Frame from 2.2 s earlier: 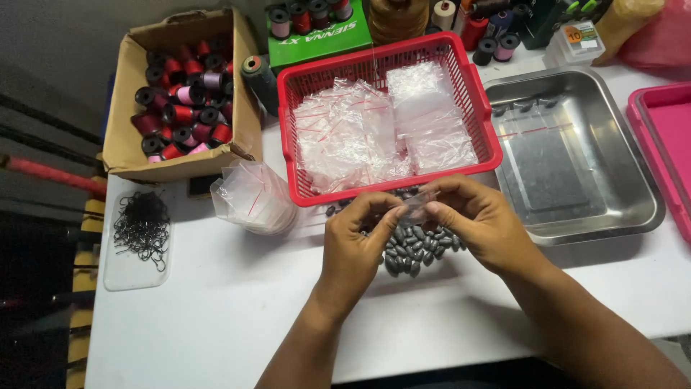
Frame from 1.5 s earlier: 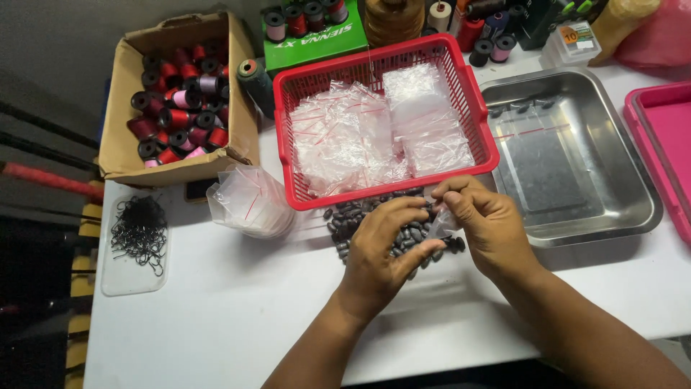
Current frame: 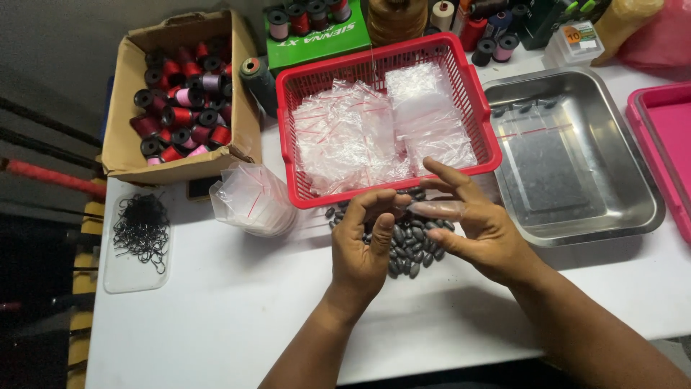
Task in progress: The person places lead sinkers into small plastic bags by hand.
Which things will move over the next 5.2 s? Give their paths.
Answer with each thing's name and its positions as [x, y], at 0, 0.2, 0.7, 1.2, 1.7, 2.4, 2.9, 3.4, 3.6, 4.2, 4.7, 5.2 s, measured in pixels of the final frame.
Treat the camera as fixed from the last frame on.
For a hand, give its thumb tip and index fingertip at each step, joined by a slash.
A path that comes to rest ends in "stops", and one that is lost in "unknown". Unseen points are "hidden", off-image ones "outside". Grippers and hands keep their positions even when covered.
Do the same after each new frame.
small clear zip bag: [435, 211] [437, 215] [440, 201] [442, 205] [437, 213] [430, 225] [393, 220] [347, 205] [343, 206] [345, 203] [367, 211] [376, 212]
left hand: [389, 212]/[397, 193] [389, 212]/[397, 194] [392, 213]/[397, 193] [391, 212]/[396, 192] [392, 213]/[397, 192] [442, 244]/[429, 205] [416, 226]/[401, 198] [359, 202]/[356, 177] [353, 198]/[355, 180] [351, 201]/[362, 184] [349, 198]/[392, 203] [361, 200]/[398, 205]
right hand: [429, 235]/[417, 208] [455, 207]/[420, 223] [437, 220]/[423, 203] [457, 203]/[425, 201] [436, 218]/[418, 218] [446, 214]/[393, 227] [500, 179]/[500, 183] [467, 194]/[454, 215] [447, 208]/[436, 209] [456, 214]/[451, 206] [464, 249]/[473, 247] [455, 230]/[461, 227]

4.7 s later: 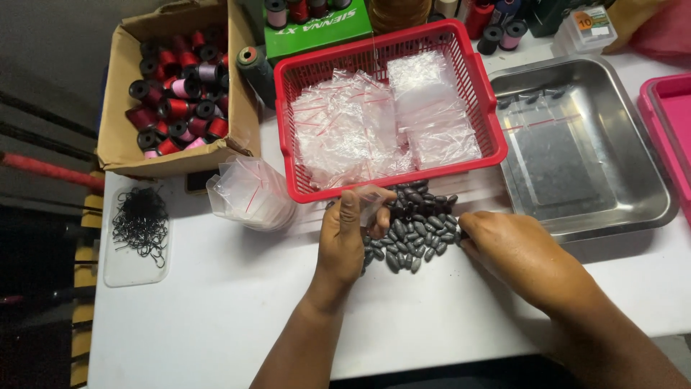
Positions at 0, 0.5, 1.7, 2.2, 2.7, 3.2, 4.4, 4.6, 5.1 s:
small clear zip bag: [367, 205] [376, 206] [411, 218] [420, 222] [422, 223] [423, 227] [420, 214] [420, 217] [437, 211]
grey oval lead sinker: hidden hidden [454, 195] [440, 207] [440, 206] [422, 232] [417, 220] [416, 222] [431, 216]
left hand: [348, 192]/[393, 197] [361, 195]/[399, 200] [400, 201]/[430, 217] [408, 202]/[436, 219] [410, 203]/[435, 221] [408, 203]/[439, 221] [443, 223]/[437, 214] [444, 226]/[435, 211] [438, 225]/[428, 205]
right hand: [466, 243]/[475, 241] [457, 224]/[464, 221] [463, 200]/[460, 191] [442, 213]/[443, 206] [445, 210]/[441, 202] [431, 233]/[434, 215] [434, 218]/[430, 207] [435, 217]/[429, 214] [445, 211]/[439, 210]

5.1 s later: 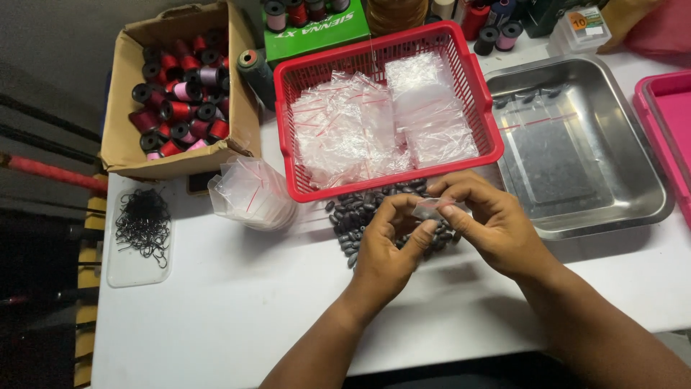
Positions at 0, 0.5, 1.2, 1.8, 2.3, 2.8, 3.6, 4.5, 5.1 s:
left hand: [435, 223]/[426, 203] [412, 203]/[416, 204] [418, 211]/[418, 206] [411, 210]/[411, 204] [418, 214]/[420, 206] [411, 206]/[419, 202] [425, 215]/[429, 209] [421, 211]/[425, 207] [416, 210]/[420, 207]
right hand: [442, 208]/[437, 208] [437, 208]/[435, 206] [436, 210]/[432, 205] [431, 212]/[428, 205] [425, 218]/[423, 210] [429, 213]/[425, 208] [429, 213]/[429, 208] [434, 210]/[436, 206] [437, 210]/[437, 207]

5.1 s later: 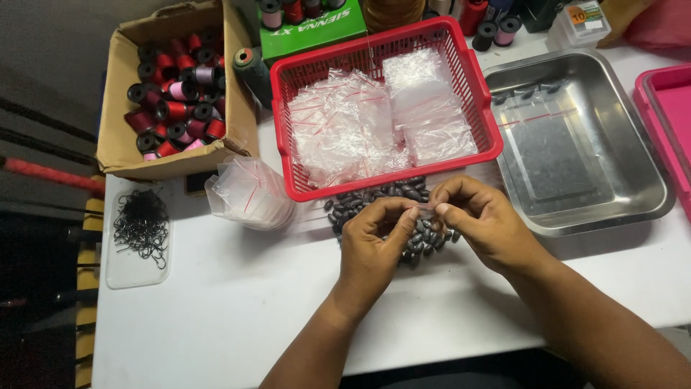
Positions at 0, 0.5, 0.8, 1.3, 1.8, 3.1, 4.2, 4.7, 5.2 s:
small clear zip bag: [426, 211] [433, 195] [425, 210] [428, 210] [433, 212] [430, 218] [427, 214] [425, 214] [420, 213]
left hand: [414, 207]/[418, 205] [432, 219]/[424, 202] [430, 223]/[423, 203] [420, 205]/[428, 203] [426, 210]/[429, 208] [419, 214]/[420, 218] [417, 207]/[420, 214] [416, 207]/[417, 213] [421, 211]/[416, 209]
right hand: [436, 208]/[436, 205] [444, 196]/[444, 192] [425, 212]/[423, 207] [427, 215]/[431, 209] [427, 210]/[430, 209] [432, 214]/[435, 215] [435, 198]/[427, 203] [426, 209]/[422, 208] [431, 207]/[424, 204]

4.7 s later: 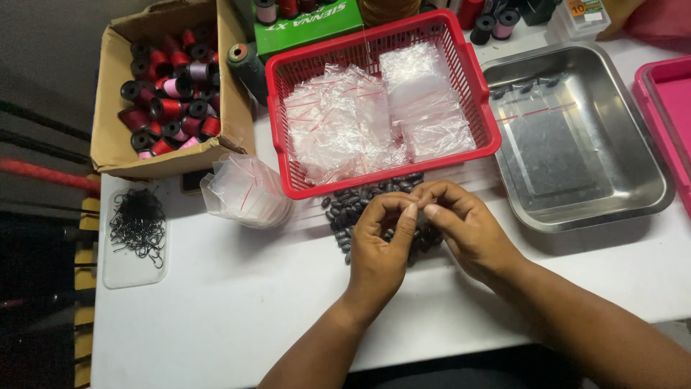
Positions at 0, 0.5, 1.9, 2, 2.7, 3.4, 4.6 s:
small clear zip bag: [422, 212] [417, 211] [428, 197] [428, 197] [425, 208] stops
left hand: [413, 204]/[414, 210] [418, 208]/[413, 206] [420, 212]/[418, 193] [427, 216]/[422, 189] [419, 207]/[421, 202] [420, 207]/[421, 203] [418, 207]/[416, 205]
right hand: [423, 206]/[419, 206] [429, 204]/[421, 201] [443, 190]/[435, 182] [434, 198]/[426, 190] [425, 207]/[426, 199] [426, 205]/[426, 205] [430, 201]/[420, 206]

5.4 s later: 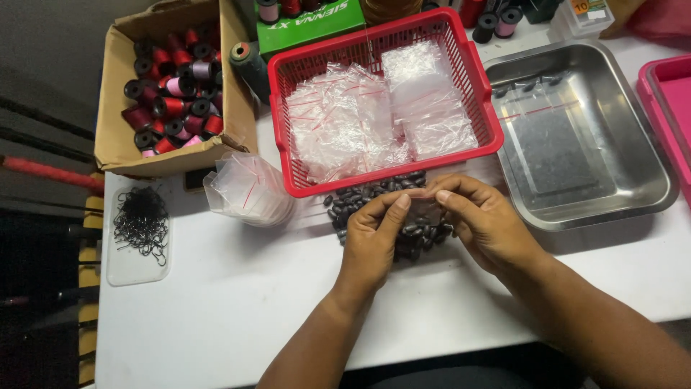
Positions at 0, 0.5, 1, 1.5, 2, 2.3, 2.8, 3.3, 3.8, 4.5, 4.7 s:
small clear zip bag: [423, 209] [428, 202] [428, 209] [458, 150] [462, 167] [461, 141] [484, 108] [500, 103] [567, 91] [564, 110] [525, 166]
grey oval lead sinker: [422, 220] [425, 205] [439, 185] [455, 161] [463, 179] [456, 153] [479, 130] [498, 112] [562, 97] [559, 121] [520, 180]
left hand: [408, 196]/[422, 188] [434, 216]/[431, 204] [434, 217]/[435, 210] [465, 250]/[470, 247] [494, 303]/[502, 303] [491, 293]/[492, 293] [483, 277]/[483, 279] [489, 289]/[487, 292] [490, 285]/[486, 291] [495, 280]/[500, 276] [515, 242]/[506, 210]
right hand: [438, 192]/[429, 194] [446, 187]/[433, 184] [427, 217]/[443, 215] [460, 151]/[479, 151] [463, 158]/[466, 156] [471, 141]/[473, 140] [493, 114]/[504, 118] [503, 94]/[510, 92] [578, 83]/[566, 80] [578, 105]/[575, 107] [548, 169]/[539, 159]

